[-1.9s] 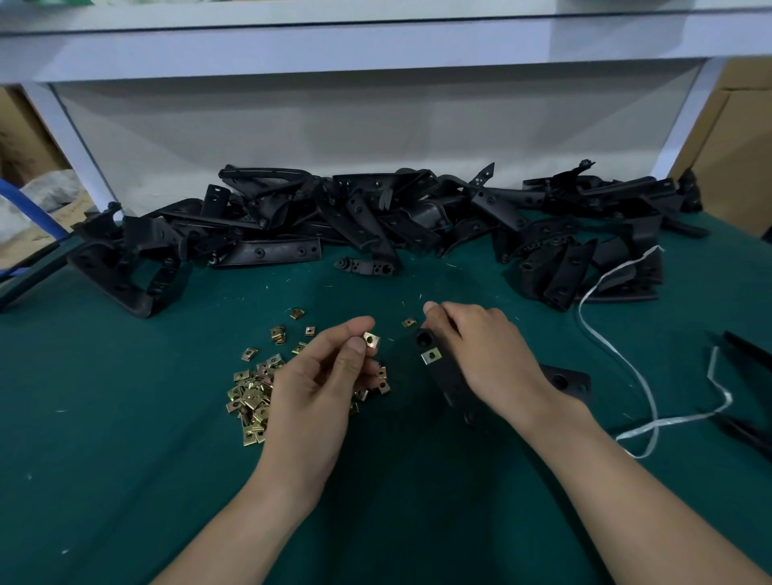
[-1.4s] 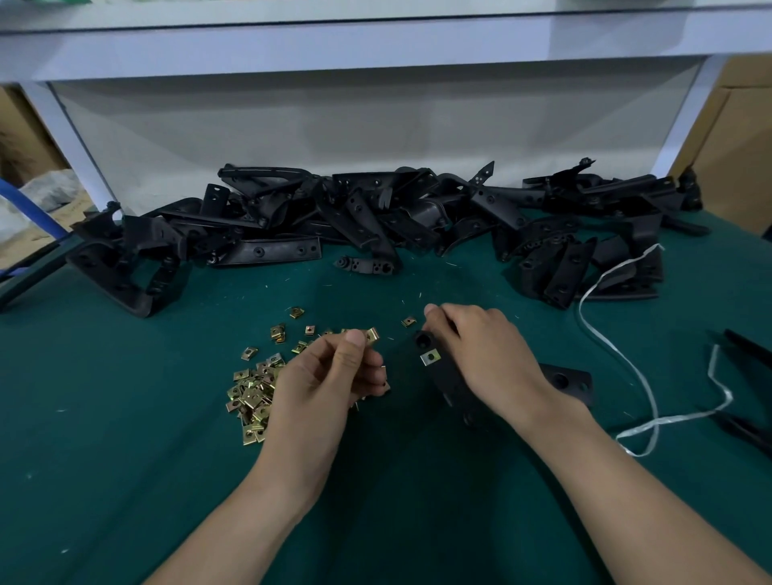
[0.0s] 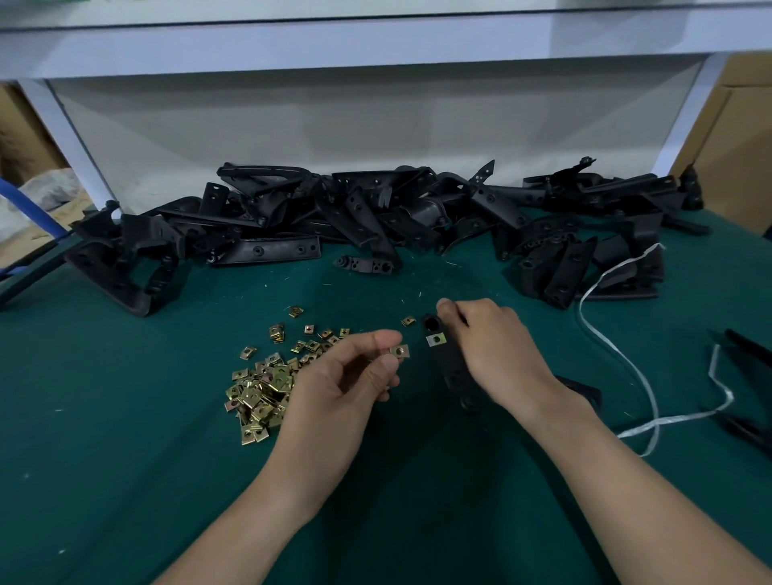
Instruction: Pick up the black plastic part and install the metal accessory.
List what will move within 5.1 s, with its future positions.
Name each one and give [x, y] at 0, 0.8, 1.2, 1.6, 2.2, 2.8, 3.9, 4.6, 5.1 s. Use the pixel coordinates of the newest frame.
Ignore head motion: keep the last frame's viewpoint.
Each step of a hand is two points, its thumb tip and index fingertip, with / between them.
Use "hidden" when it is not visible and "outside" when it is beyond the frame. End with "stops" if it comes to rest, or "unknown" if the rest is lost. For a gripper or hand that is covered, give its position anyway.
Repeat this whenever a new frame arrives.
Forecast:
black plastic bracket: [451, 362] [450, 357] [449, 358] [441, 359] [440, 358] [432, 365] [424, 370] [416, 373] [422, 371]
brass clip nut: [401, 352] [434, 376] [436, 377] [433, 377] [431, 380] [433, 387] [424, 392] [414, 399] [421, 393]
left hand: [390, 360]/[401, 341] [429, 389]/[437, 366] [429, 390]/[439, 370] [426, 390]/[429, 373] [411, 381]/[436, 384] [420, 384]/[441, 415] [386, 356]/[412, 355] [391, 358]/[403, 368] [395, 365]/[411, 355]
right hand: [442, 298]/[455, 345] [443, 292]/[444, 338] [450, 296]/[459, 343] [445, 292]/[454, 341] [439, 282]/[446, 338] [430, 285]/[443, 335] [426, 288]/[431, 338] [408, 286]/[427, 348] [421, 287]/[432, 337]

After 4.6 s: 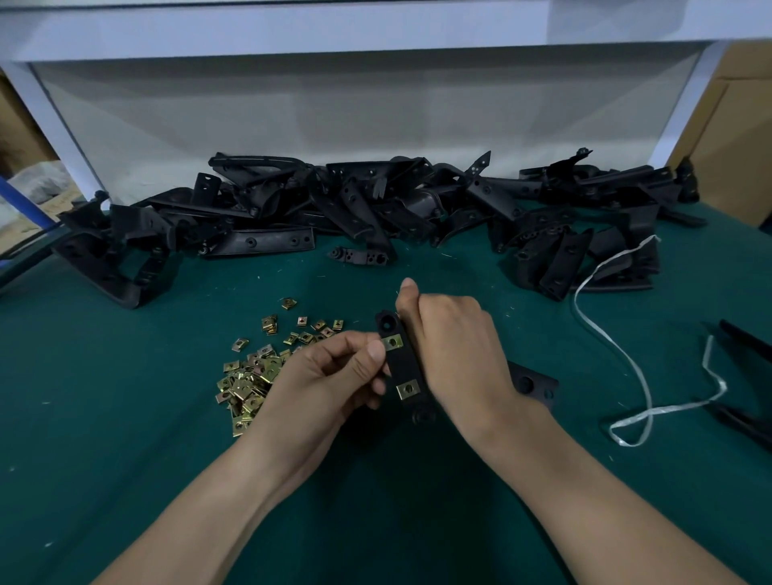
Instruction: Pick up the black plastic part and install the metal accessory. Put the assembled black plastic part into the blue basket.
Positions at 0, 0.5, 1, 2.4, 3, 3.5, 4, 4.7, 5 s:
black plastic bracket: [409, 364] [416, 363] [418, 359] [456, 303] [502, 456] outside hidden hidden hidden
brass clip nut: [408, 390] [414, 384] [418, 380] [503, 294] [495, 482] outside hidden hidden hidden
left hand: [383, 348]/[396, 358] [388, 355]/[404, 346] [386, 350]/[404, 344] [379, 339]/[406, 353] [460, 474]/[499, 472] unknown
right hand: [402, 277]/[421, 339] [415, 277]/[426, 328] [412, 275]/[421, 333] [396, 275]/[398, 299] [539, 362]/[535, 404] unknown

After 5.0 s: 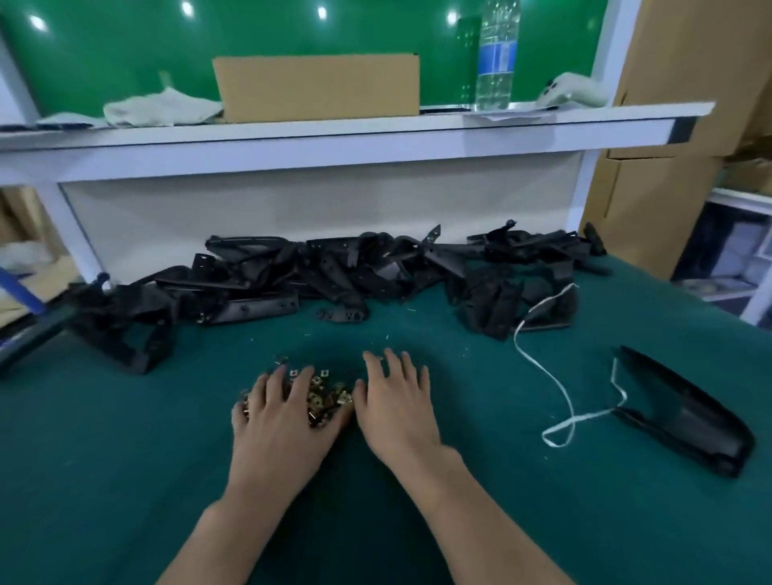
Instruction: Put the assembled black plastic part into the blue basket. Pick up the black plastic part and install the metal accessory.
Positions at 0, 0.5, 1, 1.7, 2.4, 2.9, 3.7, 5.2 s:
black plastic bracket: hidden [335, 266] [334, 265] [341, 307] [388, 301] [459, 326] [443, 360] [438, 361]
brass clip nut: hidden hidden hidden hidden hidden hidden [375, 386] [406, 396]
left hand: [349, 402]/[309, 364] [352, 392]/[336, 382] [351, 398]/[335, 389] [346, 392]/[331, 384] [327, 387]/[317, 396] [317, 389]/[315, 386] [363, 391]/[370, 374] [395, 402]/[409, 388]
right hand: [360, 377]/[369, 346] [336, 298]/[346, 271] [307, 276]/[320, 261] [334, 330]/[349, 302] [407, 326]/[409, 316] [441, 358]/[469, 318] [434, 382]/[458, 365] [411, 398]/[409, 399]

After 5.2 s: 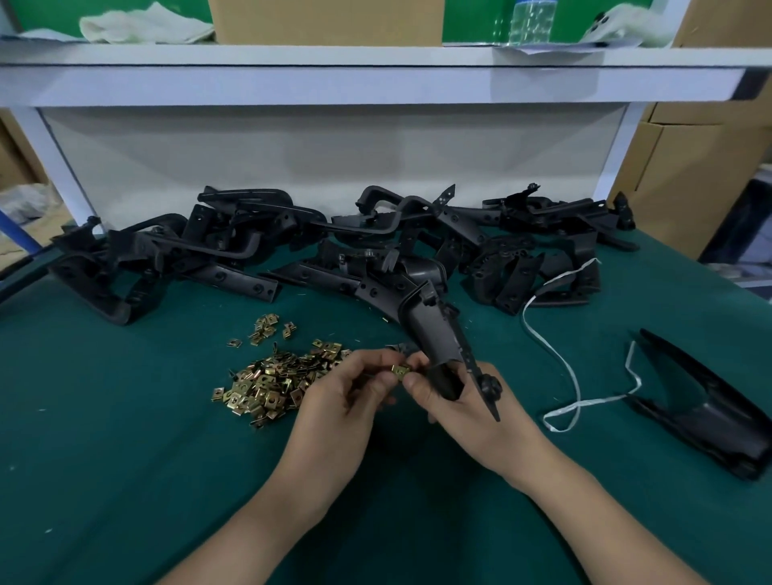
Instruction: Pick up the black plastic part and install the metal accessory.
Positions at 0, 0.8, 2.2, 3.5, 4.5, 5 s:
black plastic bracket: [439, 335] [448, 330] [450, 324] [429, 322] [434, 306] [439, 303]
brass clip nut: [401, 370] [397, 372] [413, 386] hidden [402, 387] [388, 373]
left hand: [388, 376]/[404, 361] [383, 377]/[398, 371] [398, 385]/[404, 400] [410, 383]/[416, 436] [413, 400]/[393, 386] [391, 377]/[376, 387]
right hand: [405, 373]/[403, 373] [405, 386]/[412, 379] [414, 396]/[412, 396] [409, 396]/[405, 404] [407, 372]/[420, 386] [408, 366]/[417, 382]

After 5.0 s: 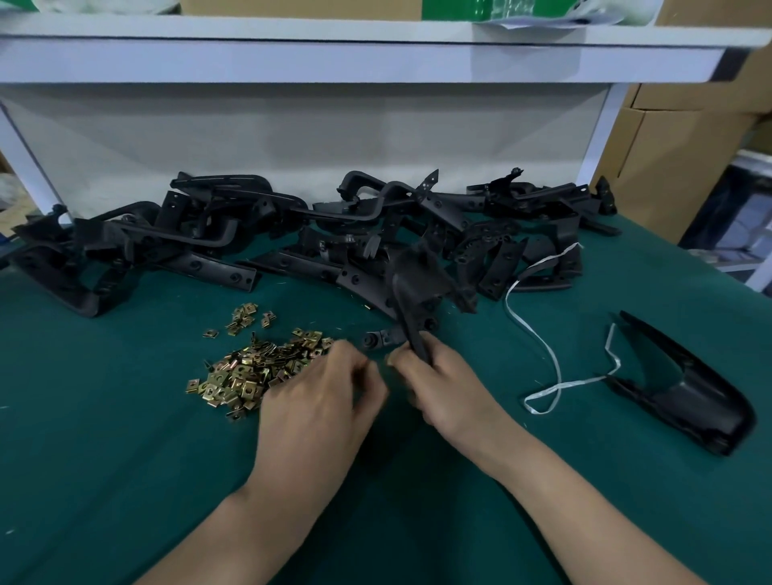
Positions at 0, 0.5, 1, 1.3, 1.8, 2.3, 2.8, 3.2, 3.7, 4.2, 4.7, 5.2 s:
black plastic bracket: [419, 287] [440, 295] [407, 337] [401, 344] [417, 317] [411, 310] [412, 317] [405, 330] [402, 341] stops
brass clip nut: [368, 359] [354, 345] [340, 332] [342, 330] [343, 326] [336, 333] [336, 327] [336, 326] [348, 332] [351, 335] [352, 336] [353, 342]
left hand: [371, 363]/[356, 374] [342, 340]/[356, 333] [338, 341]/[343, 323] [337, 337]/[344, 322] [332, 331]/[343, 324] [319, 317]/[340, 357] [322, 326]/[342, 319] [323, 330]/[338, 314] [336, 337]/[347, 324] [341, 339]/[352, 331] stops
right hand: [388, 352]/[397, 368] [425, 334]/[447, 347] [400, 364]/[419, 320] [397, 366]/[411, 326] [412, 346]/[421, 324] [414, 344]/[421, 333] [410, 352]/[417, 327] [406, 362]/[414, 320] [404, 366]/[410, 321] stops

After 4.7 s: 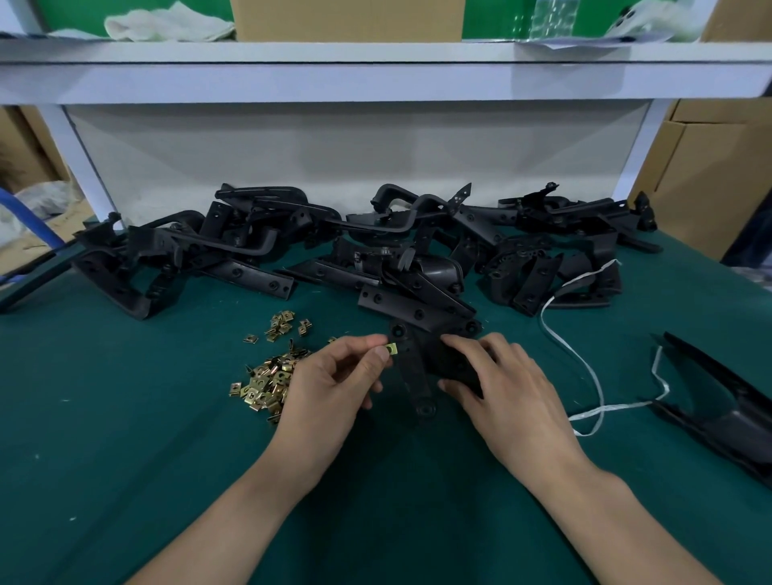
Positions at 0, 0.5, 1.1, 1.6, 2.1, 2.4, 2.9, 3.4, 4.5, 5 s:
black plastic bracket: [437, 358] [436, 361] [427, 354] [422, 358] [420, 359] [418, 361] [418, 360] [414, 360] [417, 358] [417, 352]
brass clip nut: [391, 349] [392, 355] [378, 357] [375, 360] [379, 361] [376, 364] [376, 362] [374, 360] hidden hidden
left hand: [381, 351]/[390, 343] [384, 356]/[393, 348] [412, 352]/[391, 393] [407, 358]/[381, 397] [406, 362]/[374, 403] [400, 364]/[373, 402] [403, 359]/[372, 405] [401, 356]/[383, 398] [385, 347]/[406, 349] [385, 352]/[406, 343]
right hand: [442, 382]/[446, 339] [442, 384]/[444, 340] [441, 386]/[443, 338] [437, 391]/[437, 342] [434, 391]/[432, 344] [431, 393]/[428, 346] [432, 394]/[432, 347] [426, 391]/[424, 344] [436, 389]/[435, 340] [445, 381]/[444, 335]

